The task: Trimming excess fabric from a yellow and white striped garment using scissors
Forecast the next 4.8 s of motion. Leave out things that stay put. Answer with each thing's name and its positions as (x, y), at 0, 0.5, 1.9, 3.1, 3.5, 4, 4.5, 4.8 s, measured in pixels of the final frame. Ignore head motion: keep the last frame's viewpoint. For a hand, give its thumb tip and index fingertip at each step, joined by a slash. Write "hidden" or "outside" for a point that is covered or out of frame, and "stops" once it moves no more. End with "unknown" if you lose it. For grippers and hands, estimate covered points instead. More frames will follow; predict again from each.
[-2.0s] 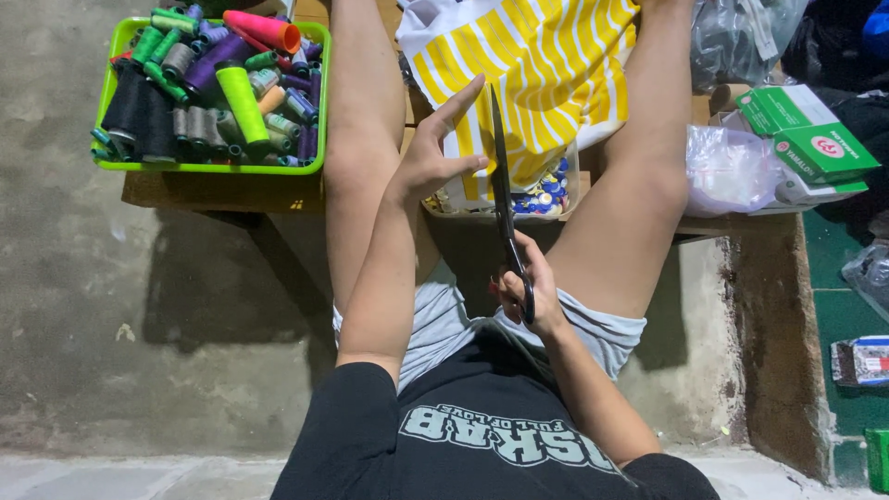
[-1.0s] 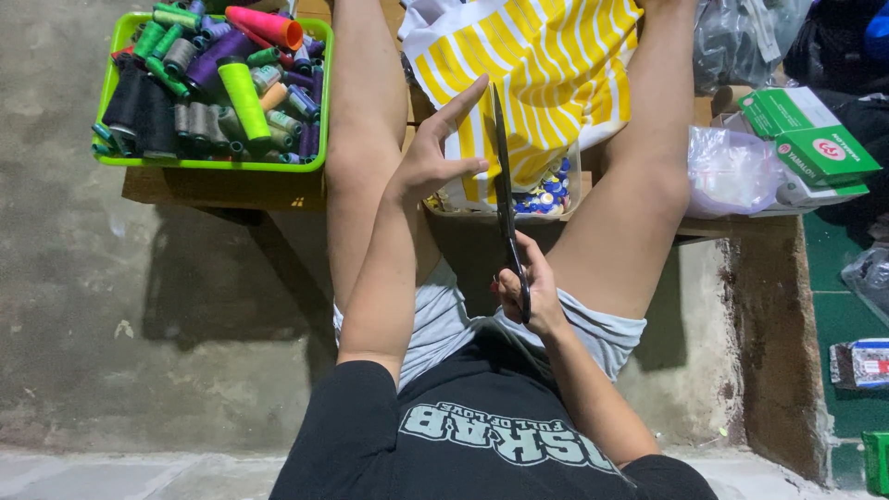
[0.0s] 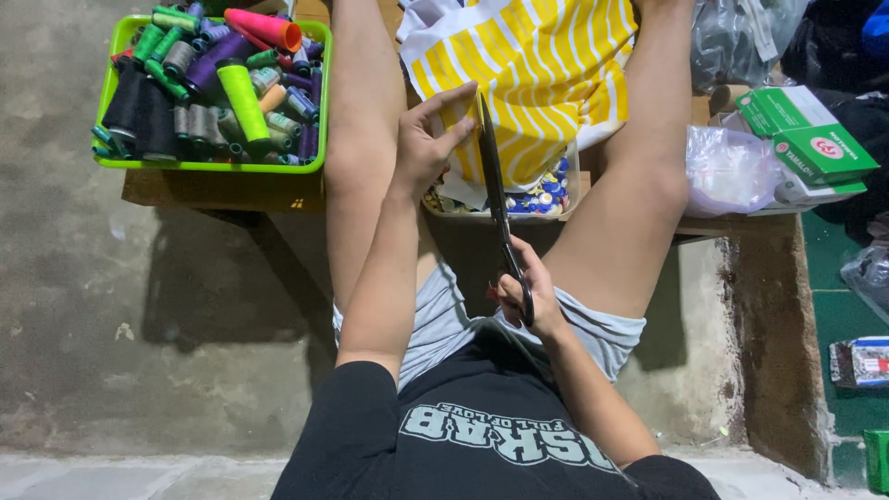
left hand: (475, 120)/(474, 86) (481, 142)/(475, 78) (485, 171)/(478, 78) (484, 171)/(475, 82) (484, 162)/(478, 83) (488, 169)/(479, 82) (480, 139)/(475, 82) (483, 142)/(476, 81)

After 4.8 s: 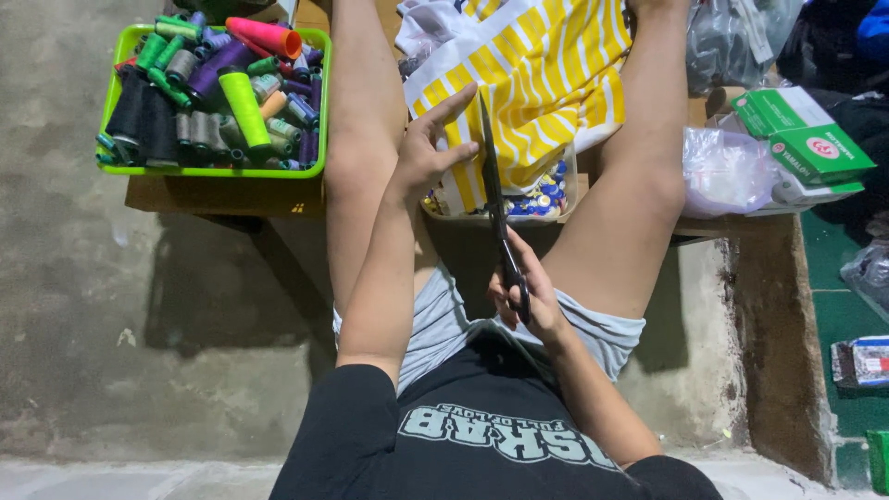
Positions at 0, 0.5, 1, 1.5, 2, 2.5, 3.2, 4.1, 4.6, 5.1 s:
left hand: (480, 147)/(472, 89) (482, 160)/(476, 87) (482, 165)/(473, 89) (482, 167)/(471, 87) (486, 167)/(472, 85) (477, 139)/(474, 90) (489, 166)/(482, 93) (493, 171)/(481, 95) (492, 172)/(483, 95) (480, 139)/(478, 95)
right hand: (514, 291)/(505, 228) (519, 288)/(505, 228) (513, 288)/(507, 230) (516, 287)/(507, 229) (504, 282)/(507, 228) (502, 280)/(507, 230) (517, 287)/(508, 229) (507, 278)/(510, 227) stops

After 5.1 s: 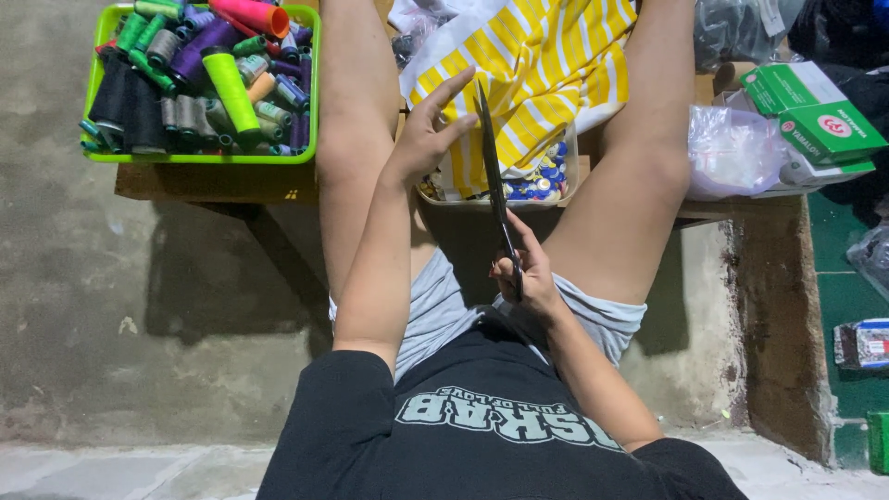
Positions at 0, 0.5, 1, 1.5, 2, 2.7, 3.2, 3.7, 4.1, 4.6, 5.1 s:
left hand: (476, 119)/(474, 71) (475, 133)/(473, 76) (486, 145)/(475, 68) (494, 149)/(477, 63) (494, 153)/(478, 65) (494, 155)/(476, 66) (492, 149)/(476, 67) (463, 128)/(466, 68) (466, 127)/(471, 75) (478, 144)/(481, 73) (483, 146)/(481, 74)
right hand: (499, 261)/(505, 210) (504, 268)/(502, 215) (505, 270)/(501, 211) (515, 270)/(508, 209) (511, 270)/(508, 209) (499, 262)/(509, 208) (497, 261)/(507, 207) (507, 273)/(506, 215) (509, 275)/(505, 216) (511, 271)/(506, 213) (508, 268)/(508, 212)

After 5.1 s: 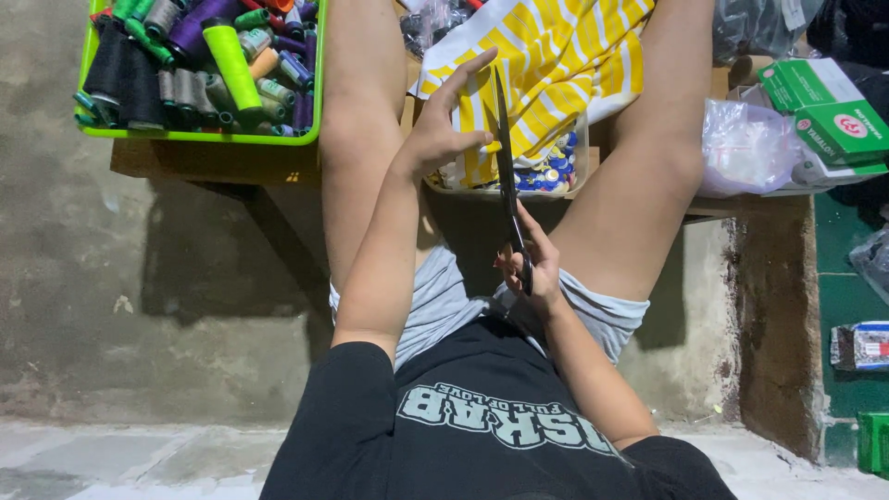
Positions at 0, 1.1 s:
left hand: (493, 134)/(495, 57) (470, 106)/(468, 46)

